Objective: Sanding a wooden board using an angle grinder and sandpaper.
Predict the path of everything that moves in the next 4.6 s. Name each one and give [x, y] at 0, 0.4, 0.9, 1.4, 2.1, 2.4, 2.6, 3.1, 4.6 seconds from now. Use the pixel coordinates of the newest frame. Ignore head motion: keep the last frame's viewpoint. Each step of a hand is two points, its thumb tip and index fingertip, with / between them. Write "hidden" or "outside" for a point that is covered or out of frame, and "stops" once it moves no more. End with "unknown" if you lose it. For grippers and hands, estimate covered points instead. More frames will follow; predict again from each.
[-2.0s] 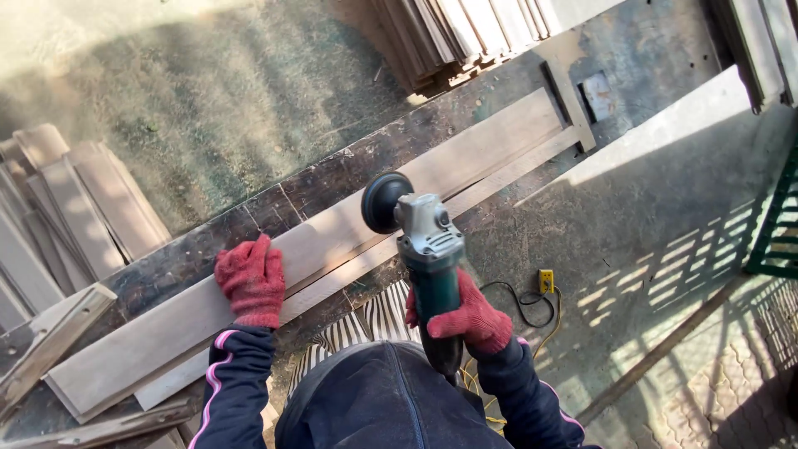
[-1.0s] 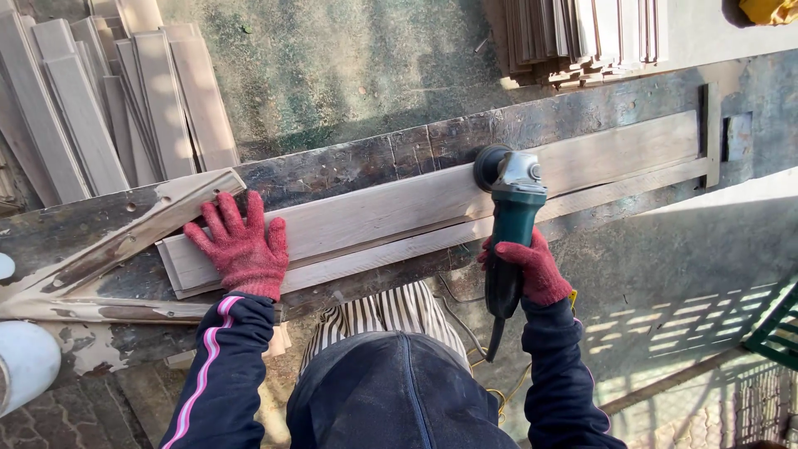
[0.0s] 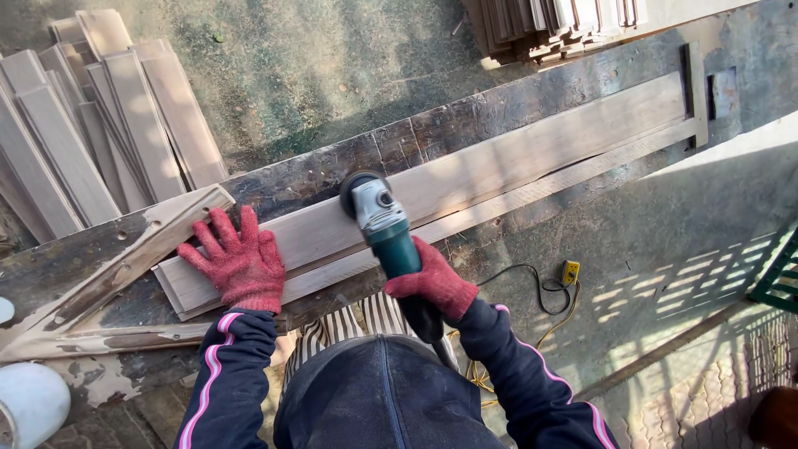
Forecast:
green angle grinder: [393, 247] [524, 203] [403, 261] [487, 232] [509, 230] [410, 282] [363, 303] [428, 274] [405, 271]
long wide wooden board: [426, 192] [430, 197] [434, 189] [429, 192] [435, 191] [444, 193] [442, 194] [431, 199] [436, 192]
left hand: [270, 233]/[247, 210] [271, 236]/[248, 212] [271, 234]/[250, 212] [269, 236]/[247, 212] [270, 237]/[248, 213] [269, 242]/[249, 216] [269, 242]/[246, 216] [276, 259]/[254, 228] [243, 253]/[234, 233]
right hand: [376, 295]/[382, 251] [504, 231]/[510, 215] [388, 311]/[393, 264] [468, 272]/[475, 243] [491, 268]/[494, 246] [395, 332]/[401, 283] [358, 360]/[361, 304] [405, 322]/[414, 285] [385, 323]/[395, 278]

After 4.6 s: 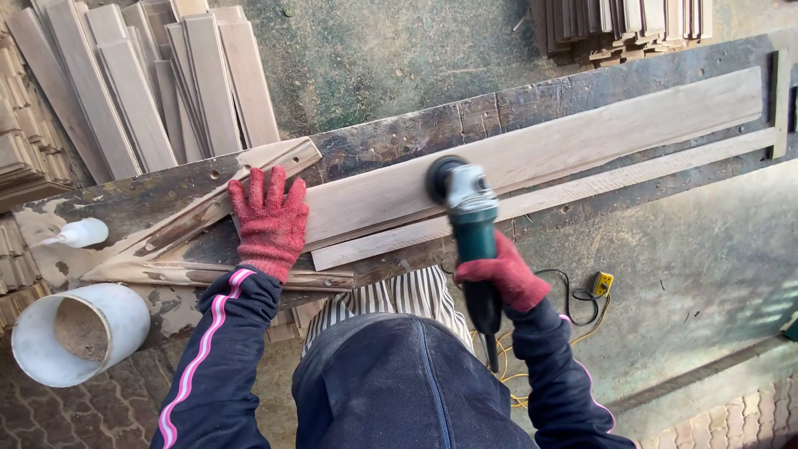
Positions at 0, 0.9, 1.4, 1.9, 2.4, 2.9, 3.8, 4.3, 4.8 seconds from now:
green angle grinder: [473, 232] [586, 171] [428, 223] [561, 157] [645, 143] [444, 232] [654, 164] [511, 213] [430, 224]
long wide wooden board: [501, 165] [503, 151] [520, 139] [530, 122] [545, 108] [529, 130] [556, 123] [549, 125] [535, 127]
left hand: [304, 204]/[301, 182] [306, 204]/[301, 179] [304, 201]/[298, 176] [304, 197]/[298, 167] [306, 201]/[300, 173] [307, 192]/[301, 167] stops
right hand: [450, 279]/[459, 240] [568, 200]/[563, 187] [413, 275]/[412, 226] [556, 194]/[545, 166] [637, 174]/[619, 153] [429, 283]/[432, 232] [640, 193]/[629, 174] [493, 257]/[493, 217] [416, 274]/[416, 230]

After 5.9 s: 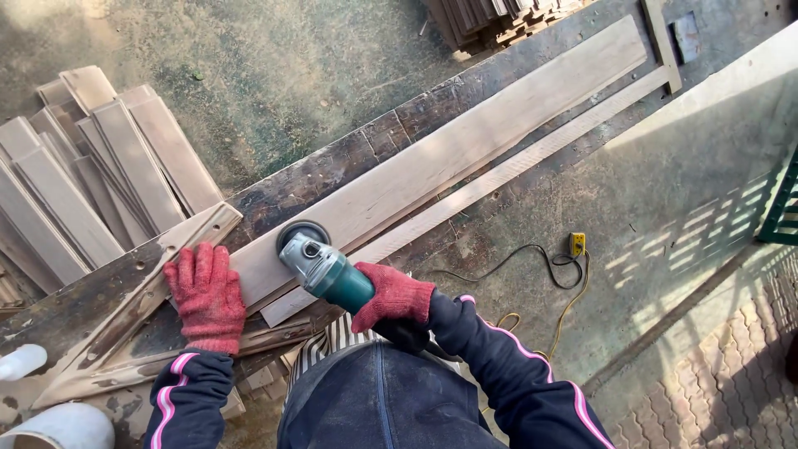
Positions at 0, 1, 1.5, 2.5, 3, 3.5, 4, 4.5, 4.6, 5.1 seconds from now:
green angle grinder: [339, 281] [402, 271] [368, 282] [610, 261] [658, 207] [757, 144] [708, 84] [713, 82] [707, 86] [730, 34]
long wide wooden board: [430, 166] [430, 169] [424, 161] [546, 83] stops
small pale sandpaper piece: [686, 39] [686, 39] [686, 39] [686, 39] [686, 39] [686, 39] [686, 39] [686, 39] [686, 39] [647, 110]
left hand: [235, 271]/[225, 246] [231, 275]/[219, 253] [232, 273]/[218, 250] [639, 271]/[615, 257] [656, 221]/[638, 214] [768, 138]/[753, 153] [700, 118]/[671, 114] [663, 138]/[643, 133] [658, 158]/[641, 154] [624, 220]/[606, 216]
right hand: [352, 334]/[347, 287] [399, 321]/[394, 272] [357, 333]/[352, 282] [610, 304]/[592, 262] [679, 239]/[672, 231] [755, 196]/[726, 170] [741, 104]/[712, 114] [716, 115]/[701, 118] [716, 119]/[704, 122] [626, 150]/[628, 114]

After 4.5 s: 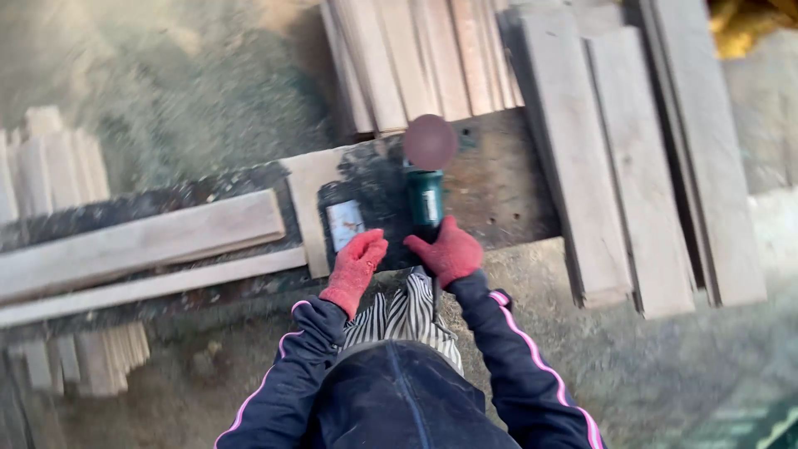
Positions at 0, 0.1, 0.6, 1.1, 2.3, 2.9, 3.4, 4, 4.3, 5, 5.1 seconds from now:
green angle grinder: [426, 196] [396, 201] [248, 88] stops
long wide wooden board: [94, 252] [94, 252] [94, 252] [94, 252] [93, 200] [85, 184] [97, 185] [91, 189] stops
small pale sandpaper piece: [345, 224] [345, 224] [367, 195] [374, 108] [170, 206] hidden hidden [211, 201] [378, 154] [247, 183] [178, 204]
left hand: [380, 244]/[376, 233] [349, 264]/[348, 253] [287, 312]/[279, 301] [158, 338]/[160, 330] [118, 194]/[109, 184] [106, 185]/[94, 171] [104, 187]/[95, 171] [97, 190]/[90, 175] [102, 193]/[92, 174] [108, 195]/[95, 174] [110, 195]/[96, 174]
right hand: [407, 236]/[441, 236] [397, 239]/[434, 241] [337, 244]/[342, 207] [352, 113]/[351, 107] [110, 232]/[119, 201] [110, 227]/[126, 200] [108, 217]/[140, 186] [140, 225]/[167, 188] [327, 156]/[364, 141] [181, 205]/[194, 173] [109, 230]/[128, 193]

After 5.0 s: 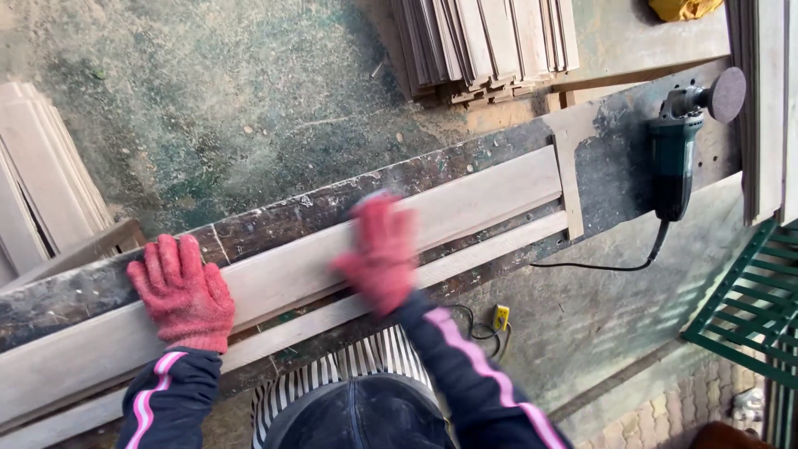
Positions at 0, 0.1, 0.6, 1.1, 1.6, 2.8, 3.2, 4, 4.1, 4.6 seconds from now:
long wide wooden board: [262, 287] [260, 286] [248, 295] [250, 288] [253, 282] [273, 276] [277, 273] [278, 272] [280, 271] [260, 294]
small pale sandpaper piece: [372, 202] [291, 248] [409, 203] hidden hidden [488, 205] [511, 194] [540, 167] stops
left hand: [212, 266]/[191, 238] [211, 264]/[189, 237] [205, 270]/[180, 244] [204, 265]/[180, 238] [210, 259]/[183, 230] [212, 256]/[190, 230] [212, 257]/[191, 231] [207, 259]/[190, 231] [214, 257]/[192, 231] [234, 264]/[204, 233]
right hand: [324, 254]/[357, 209] [271, 325]/[274, 259] [360, 258]/[397, 209] [447, 203]/[471, 176] [521, 165]/[559, 142] [469, 224]/[493, 192] [481, 216]/[511, 184] [520, 177]/[552, 159] [461, 196]/[488, 165] [514, 187]/[545, 162]

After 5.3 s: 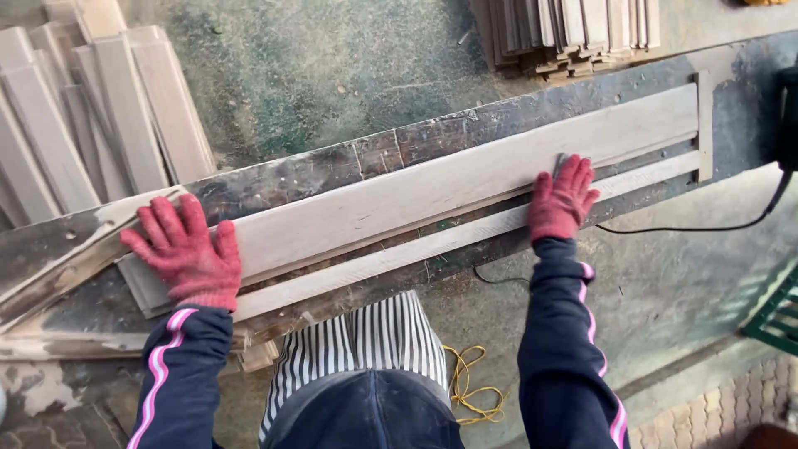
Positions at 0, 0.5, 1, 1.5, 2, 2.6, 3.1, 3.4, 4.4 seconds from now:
long wide wooden board: [411, 197] [388, 193] [386, 194] [392, 191] [393, 194] [393, 196] [390, 195] stops
small pale sandpaper piece: [565, 165] [518, 136] [498, 150] [376, 180] [380, 164] [459, 161] [491, 175] [423, 204] [420, 205]
left hand: [231, 220]/[187, 194] [214, 211]/[174, 181] [217, 214]/[178, 183] [219, 215]/[180, 189] [219, 218]/[180, 190] [218, 218]/[178, 189] [218, 220]/[179, 193] [217, 219]/[179, 192] [214, 214]/[178, 184]
right hand: [546, 172]/[578, 155] [492, 163]/[512, 130] [471, 179]/[493, 143] [352, 232]/[355, 182] [361, 215]/[367, 161] [433, 196]/[453, 155] [464, 203]/[491, 168] [411, 235]/[432, 194] [386, 257]/[418, 202]

